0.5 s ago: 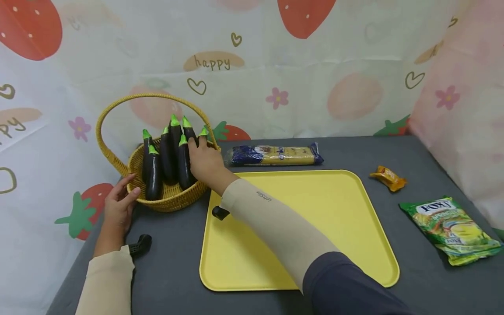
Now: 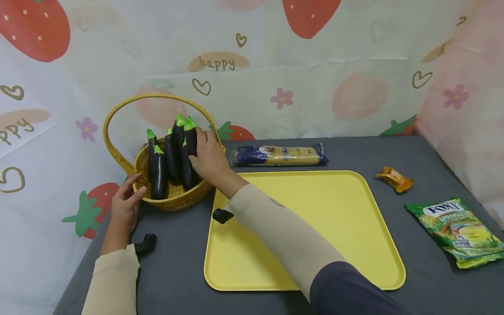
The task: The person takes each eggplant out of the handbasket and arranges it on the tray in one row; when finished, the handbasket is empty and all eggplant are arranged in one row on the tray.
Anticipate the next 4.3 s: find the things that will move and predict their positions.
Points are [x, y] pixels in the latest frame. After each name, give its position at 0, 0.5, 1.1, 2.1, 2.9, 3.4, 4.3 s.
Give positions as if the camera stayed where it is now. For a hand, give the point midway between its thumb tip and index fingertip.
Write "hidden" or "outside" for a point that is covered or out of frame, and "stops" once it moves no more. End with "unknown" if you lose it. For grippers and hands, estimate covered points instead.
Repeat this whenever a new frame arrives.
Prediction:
dark eggplant with green stem: [208, 153] [207, 173] [227, 203] [227, 209] stops
dark eggplant with green stem: [189, 166] [189, 166] [189, 166] [189, 166] [188, 165] [190, 155] [245, 193]
right hand: [195, 144] [211, 160] [228, 185] [215, 167] [195, 152] [198, 146] [244, 177]

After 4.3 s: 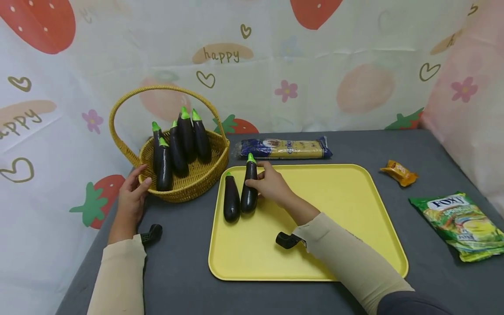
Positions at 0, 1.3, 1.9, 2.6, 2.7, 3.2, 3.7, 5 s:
dark eggplant with green stem: [250, 186] [243, 201] stops
dark eggplant with green stem: [164, 166] [164, 166] [164, 165] [154, 167] [153, 167] [155, 162] [197, 154] [265, 199]
right hand: [248, 170] [235, 165] [171, 161] [164, 166] [163, 165] [165, 158] [201, 156] [259, 193]

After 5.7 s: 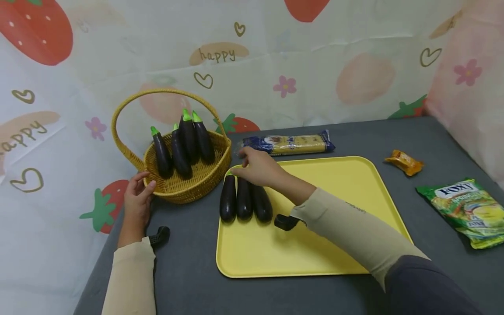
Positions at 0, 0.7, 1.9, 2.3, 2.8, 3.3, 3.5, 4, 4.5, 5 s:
dark eggplant with green stem: [180, 154] [180, 150] [185, 155] [228, 158] [275, 174] [279, 189] [279, 193] [283, 205] stops
right hand: [232, 162] [181, 156] [188, 153] [230, 157] [272, 171] [276, 182] [278, 185] [279, 176] [218, 151] [200, 142]

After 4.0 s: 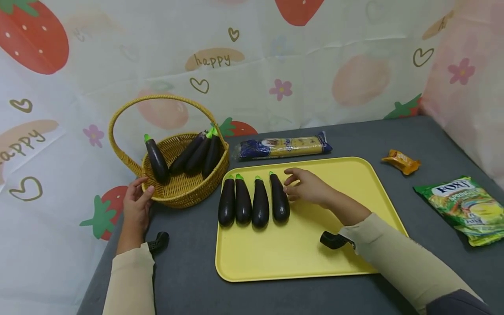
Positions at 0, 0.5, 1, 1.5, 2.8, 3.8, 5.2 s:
dark eggplant with green stem: [212, 156] [212, 156] [205, 154] [197, 165] [253, 164] [297, 196] [293, 195]
dark eggplant with green stem: [198, 155] [198, 155] [198, 155] [198, 155] [198, 155] [198, 155] [185, 172]
right hand: [277, 178] [215, 155] [197, 146] [198, 151] [248, 156] [290, 180] [186, 157]

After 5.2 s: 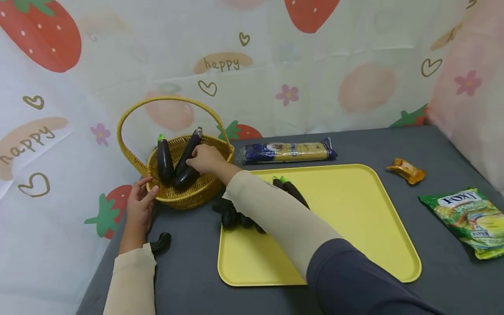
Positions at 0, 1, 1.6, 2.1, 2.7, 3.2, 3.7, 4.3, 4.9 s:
dark eggplant with green stem: [190, 173] [199, 169] [208, 156] [244, 169] [310, 180] [321, 196] [319, 203] [315, 200] [315, 200]
right hand: [192, 158] [199, 153] [208, 148] [240, 161] [300, 169] [312, 185] [311, 189] [272, 158] [201, 146]

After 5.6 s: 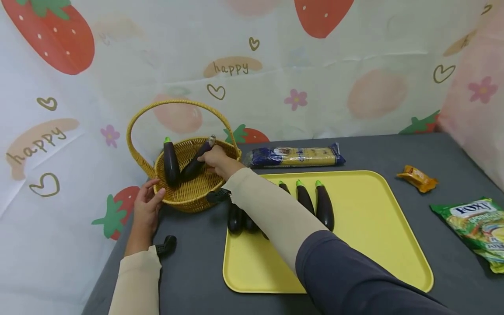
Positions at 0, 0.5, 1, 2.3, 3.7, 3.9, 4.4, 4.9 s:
purple eggplant with pale stem: [196, 161] [195, 155] [209, 165] [353, 197] [348, 216] stops
dark eggplant with green stem: [171, 163] [171, 163] [171, 163] [171, 163] [171, 163] [171, 163] [171, 163] [179, 179]
right hand: [204, 152] [198, 148] [210, 149] [338, 174] [311, 164] [270, 160] [192, 160] [177, 172]

